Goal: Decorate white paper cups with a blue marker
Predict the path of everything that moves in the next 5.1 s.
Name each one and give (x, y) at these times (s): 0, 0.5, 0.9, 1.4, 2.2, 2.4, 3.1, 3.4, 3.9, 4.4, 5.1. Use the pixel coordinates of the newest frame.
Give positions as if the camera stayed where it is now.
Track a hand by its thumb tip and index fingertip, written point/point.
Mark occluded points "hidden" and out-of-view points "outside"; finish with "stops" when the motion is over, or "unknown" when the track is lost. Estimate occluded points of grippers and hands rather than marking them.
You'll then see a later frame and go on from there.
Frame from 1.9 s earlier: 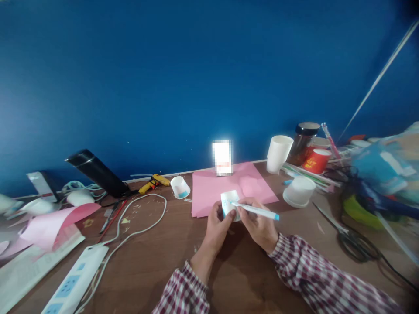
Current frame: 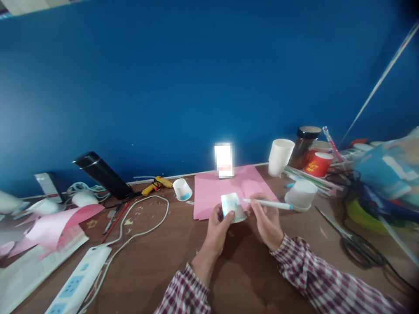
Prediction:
white marker with blue end: (269, 204) (254, 214) (254, 214) (253, 215) (254, 215) (253, 215) (248, 220) (250, 216) (241, 224) (239, 222) (238, 221)
white paper cup with blue pattern: (232, 208) (229, 205) (229, 202) (229, 203) (228, 200) (226, 200) (216, 201) (231, 203) (168, 176) (180, 184) (182, 189)
right hand: (252, 197)/(252, 200) (243, 205)/(241, 197) (243, 204)/(241, 196) (242, 207)/(241, 197) (242, 206)/(241, 197) (241, 207)/(241, 197) (234, 215)/(233, 202) (239, 211)/(238, 200) (230, 220)/(228, 209) stops

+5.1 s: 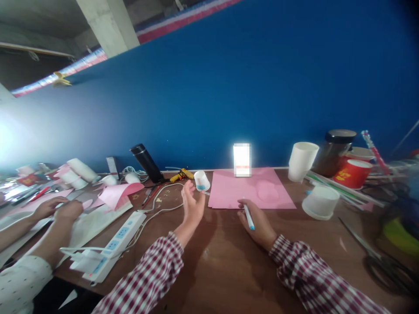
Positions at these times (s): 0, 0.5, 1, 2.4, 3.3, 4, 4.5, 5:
white marker with blue end: (248, 215) (248, 216) hidden (245, 231) (255, 212) (257, 212) (271, 204) (264, 206)
white paper cup with blue pattern: (321, 201) (321, 201) (321, 201) (318, 188) (235, 193) (238, 195) (244, 198) (243, 202)
stack of upside-down white paper cups: (318, 210) (318, 210) (318, 210) (328, 209) (327, 219) stops
right hand: (240, 212)/(238, 202) (241, 213)/(238, 205) (242, 209)/(239, 211) (236, 225)/(232, 220) (242, 209)/(244, 195) (244, 207)/(248, 194) (261, 194)/(260, 191) (254, 201)/(256, 194)

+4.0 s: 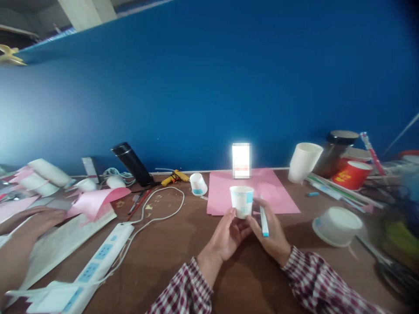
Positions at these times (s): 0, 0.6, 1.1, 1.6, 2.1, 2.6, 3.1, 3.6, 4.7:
white marker with blue end: (264, 220) (277, 210) (270, 213) (271, 214) (269, 217) (267, 218) (264, 220) (263, 219) (260, 220)
white paper cup with blue pattern: (242, 201) (248, 204) (247, 208) (247, 209) (245, 203) (242, 202) (238, 203) stops
left hand: (236, 207)/(245, 206) (244, 217)/(236, 201) (242, 213)/(240, 204) (238, 208)/(233, 203) (235, 208)/(238, 208) (233, 206)/(235, 202) (227, 202)/(238, 201) (231, 205)/(235, 201) (230, 206)/(237, 201)
right hand: (249, 215)/(252, 200) (267, 200)/(264, 195) (259, 207)/(261, 199) (260, 209)/(263, 199) (254, 211)/(259, 201) (253, 214)/(255, 201) (250, 217)/(251, 205) (248, 217)/(250, 203) (245, 218)/(248, 202)

